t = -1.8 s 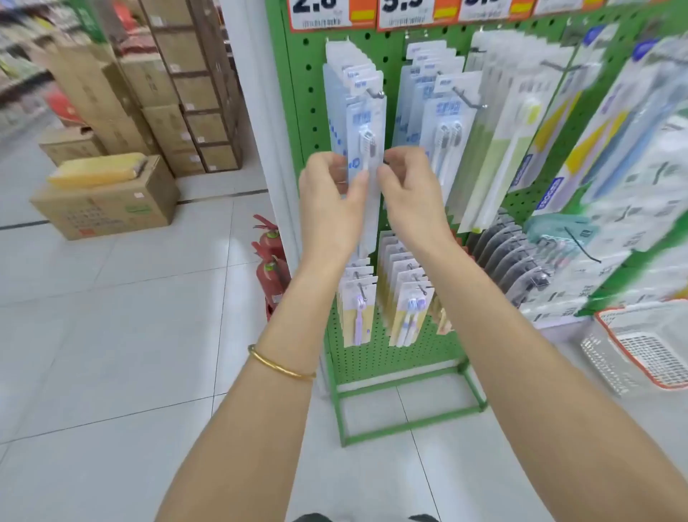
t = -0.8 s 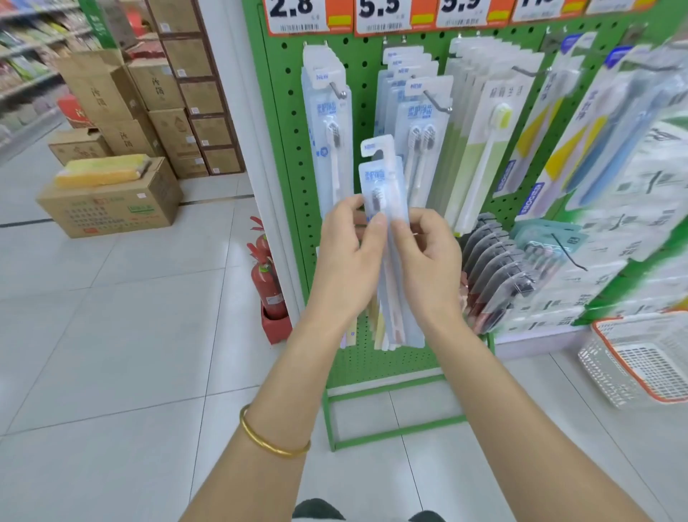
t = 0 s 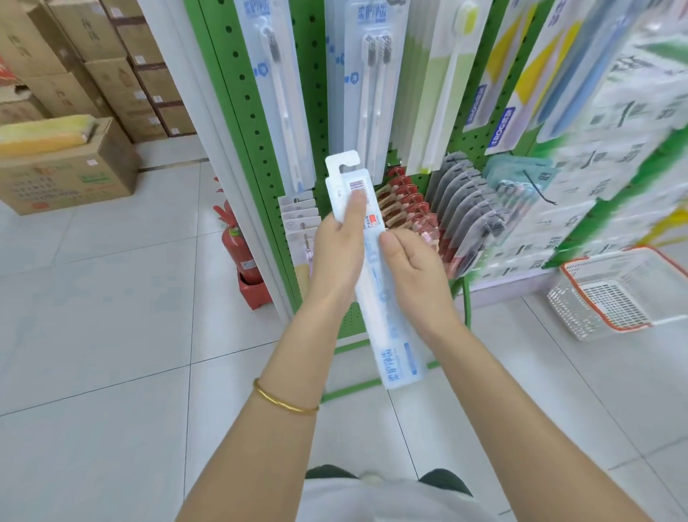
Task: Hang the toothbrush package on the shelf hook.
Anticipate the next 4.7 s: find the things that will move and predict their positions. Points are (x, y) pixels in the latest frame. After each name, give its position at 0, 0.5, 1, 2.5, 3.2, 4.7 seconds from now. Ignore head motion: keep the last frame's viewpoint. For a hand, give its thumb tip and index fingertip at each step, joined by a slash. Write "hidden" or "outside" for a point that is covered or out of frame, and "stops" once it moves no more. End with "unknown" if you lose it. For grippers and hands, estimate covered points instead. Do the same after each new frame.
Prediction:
light blue single toothbrush package: (375, 274) (418, 232) (395, 242) (284, 108) (266, 86) (283, 102)
left hand: (361, 188)/(379, 217) (427, 329)/(383, 223) (419, 301)/(411, 276) (279, 64)/(249, 35) (268, 65)/(249, 50) (381, 173)/(374, 202)
right hand: (381, 233)/(369, 252) (439, 201)/(425, 219) (391, 220)/(383, 219) (315, 86)/(301, 84) (288, 29)/(274, 26) (399, 176)/(389, 187)

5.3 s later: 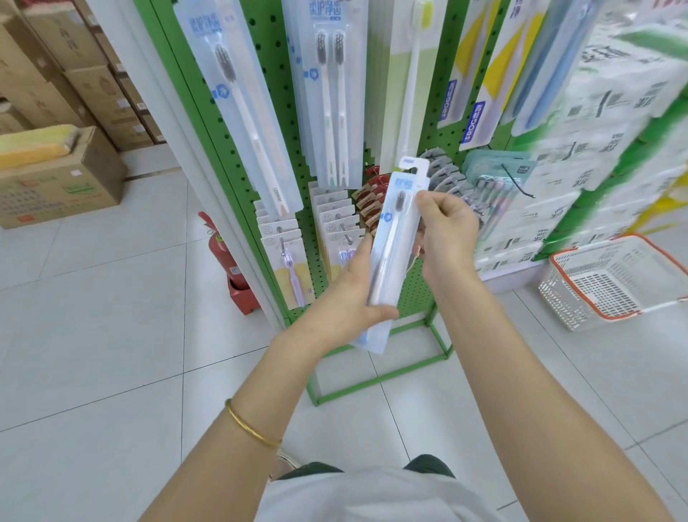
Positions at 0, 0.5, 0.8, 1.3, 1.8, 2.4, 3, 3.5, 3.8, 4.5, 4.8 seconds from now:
light blue single toothbrush package: (391, 256) (387, 238) (372, 257) (341, 257) (328, 173) (264, 132) (248, 106) (257, 109) (245, 100) (241, 109) (241, 109)
light blue single toothbrush package: hidden hidden hidden hidden hidden hidden hidden hidden hidden (329, 185) (363, 251)
left hand: (403, 308)/(377, 235) (378, 301)/(385, 263) (372, 234)/(383, 242) (336, 170)/(350, 176) (259, 93)/(289, 99) (221, 47)/(216, 39) (225, 57)/(213, 49) (228, 50)/(179, 27) (222, 43)/(156, 5) (308, 155)/(293, 140) (361, 206)/(356, 204)
right hand: (420, 193)/(412, 201) (401, 206)/(396, 204) (375, 216)/(376, 214) (351, 223)/(355, 223) (298, 175)/(319, 156) (215, 114)/(274, 124) (259, 23)/outside outside outside (355, 102)/(320, 100) (387, 162)/(355, 166)

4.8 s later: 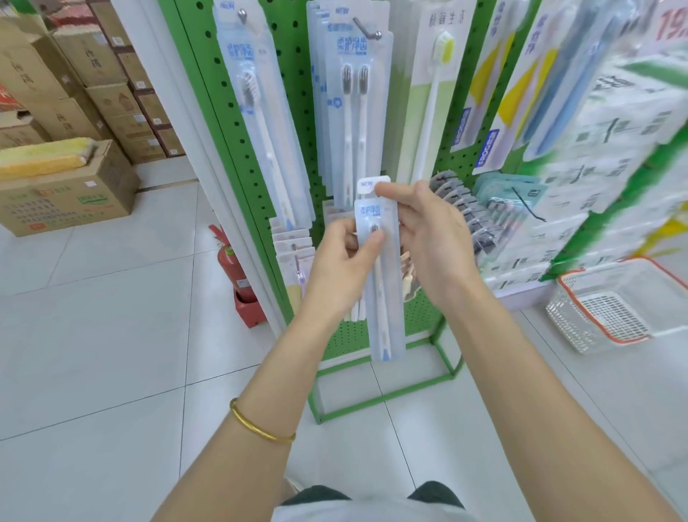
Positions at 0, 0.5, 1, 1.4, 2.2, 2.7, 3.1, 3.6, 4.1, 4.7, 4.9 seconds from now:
light blue single toothbrush package: (381, 271) (386, 294) (404, 274) (418, 257) (376, 286) (351, 286) (330, 216) (294, 150) (291, 150) (285, 141) (283, 142)
left hand: (380, 227)/(374, 225) (378, 242)/(373, 245) (419, 327)/(404, 259) (424, 358)/(398, 269) (366, 265)/(381, 275) (320, 198)/(327, 198) (267, 135)/(275, 129) (223, 65)/(218, 51) (233, 77)/(230, 67) (229, 67)/(227, 64) (229, 68)/(225, 62)
right hand: (408, 186)/(376, 189) (386, 260)/(372, 257) (415, 244)/(408, 247) (426, 235)/(424, 233) (377, 265)/(372, 258) (348, 274)/(349, 269) (296, 225)/(309, 191) (235, 130)/(292, 116) (235, 134)/(288, 123) outside outside

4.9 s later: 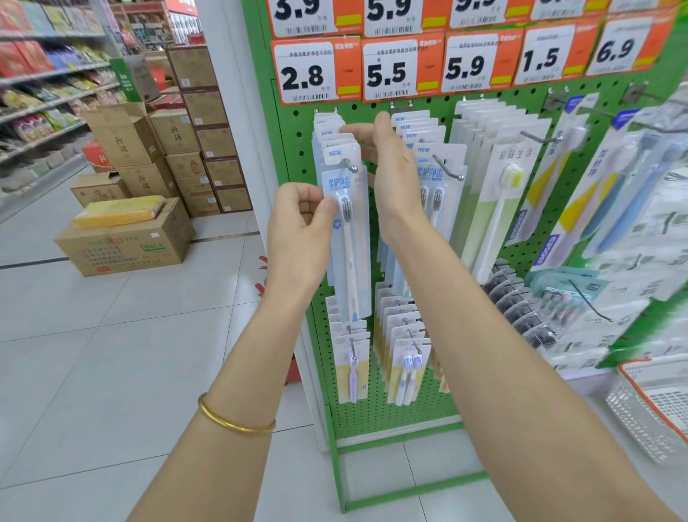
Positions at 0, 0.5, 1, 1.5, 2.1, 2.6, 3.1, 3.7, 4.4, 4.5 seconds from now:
light blue single toothbrush package: (349, 235) (353, 235) (343, 222) stops
light blue single toothbrush package: hidden hidden (388, 243) (426, 383) (423, 406) (451, 384) (450, 370) (431, 399) (401, 367) (395, 337)
left hand: (327, 195)/(325, 191) (329, 195)/(310, 183) (364, 238)/(359, 226) (428, 335)/(428, 332) (427, 355)/(422, 354) (465, 463)/(432, 373) (456, 478)/(438, 392) (420, 352)/(417, 345) (384, 275)/(400, 271) (374, 263)/(377, 249)
right hand: (380, 118)/(338, 134) (384, 116)/(337, 132) (413, 181)/(381, 171) (493, 303)/(445, 310) (435, 372)/(428, 373) (467, 353)/(465, 354) (455, 349)/(458, 355) (434, 375)/(434, 367) (398, 382)/(378, 345) (383, 360)/(379, 320)

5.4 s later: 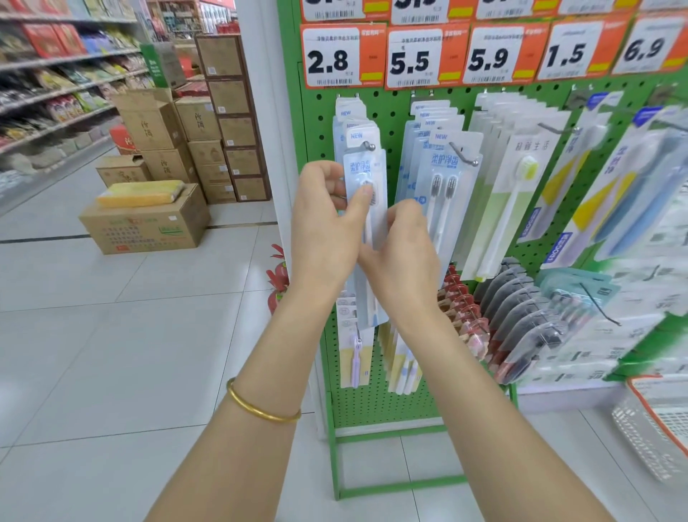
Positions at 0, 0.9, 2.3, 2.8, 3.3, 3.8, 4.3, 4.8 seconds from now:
light blue single toothbrush package: hidden hidden (391, 209) (414, 276) (408, 379) (417, 383) (441, 370) (452, 367)
left hand: (368, 183)/(348, 170) (363, 185)/(346, 166) (367, 187)/(348, 166) (361, 199)/(332, 175) (422, 313)/(423, 321) (419, 321)/(415, 321) (454, 435)/(437, 364) (449, 462)/(432, 378)
right hand: (348, 227)/(387, 226) (389, 92)/(353, 109) (413, 143)/(389, 135) (463, 220)/(426, 202) (472, 280)/(437, 280) (425, 357)/(429, 377) (448, 351)/(445, 358) (456, 353)/(449, 358)

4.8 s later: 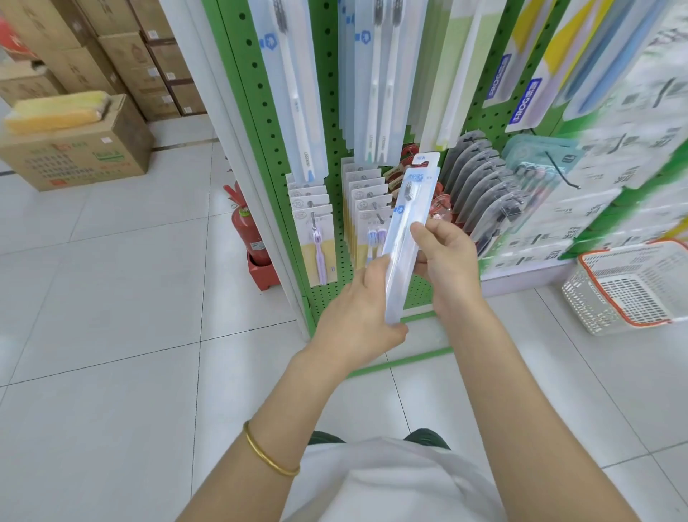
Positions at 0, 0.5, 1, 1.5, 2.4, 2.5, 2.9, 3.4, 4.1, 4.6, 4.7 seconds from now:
light blue single toothbrush package: (407, 239) (383, 248) (354, 273) (350, 216) (292, 68) (293, 67) (284, 52) (282, 45) (278, 41) (282, 44) (282, 44)
light blue single toothbrush package: hidden hidden hidden hidden hidden hidden hidden hidden hidden (327, 56) (334, 72)
left hand: (405, 324)/(388, 253) (382, 265)/(382, 272) (329, 182)/(337, 189) (317, 123)/(341, 117) (264, 3)/outside (262, 1)/outside outside (258, 3)/outside outside (233, 16)/outside (252, 31)/outside
right hand: (412, 225)/(404, 231) (392, 238)/(388, 225) (359, 258)/(357, 250) (340, 213)/(331, 197) (263, 71)/(318, 70) (271, 65)/(313, 63) outside outside outside outside outside

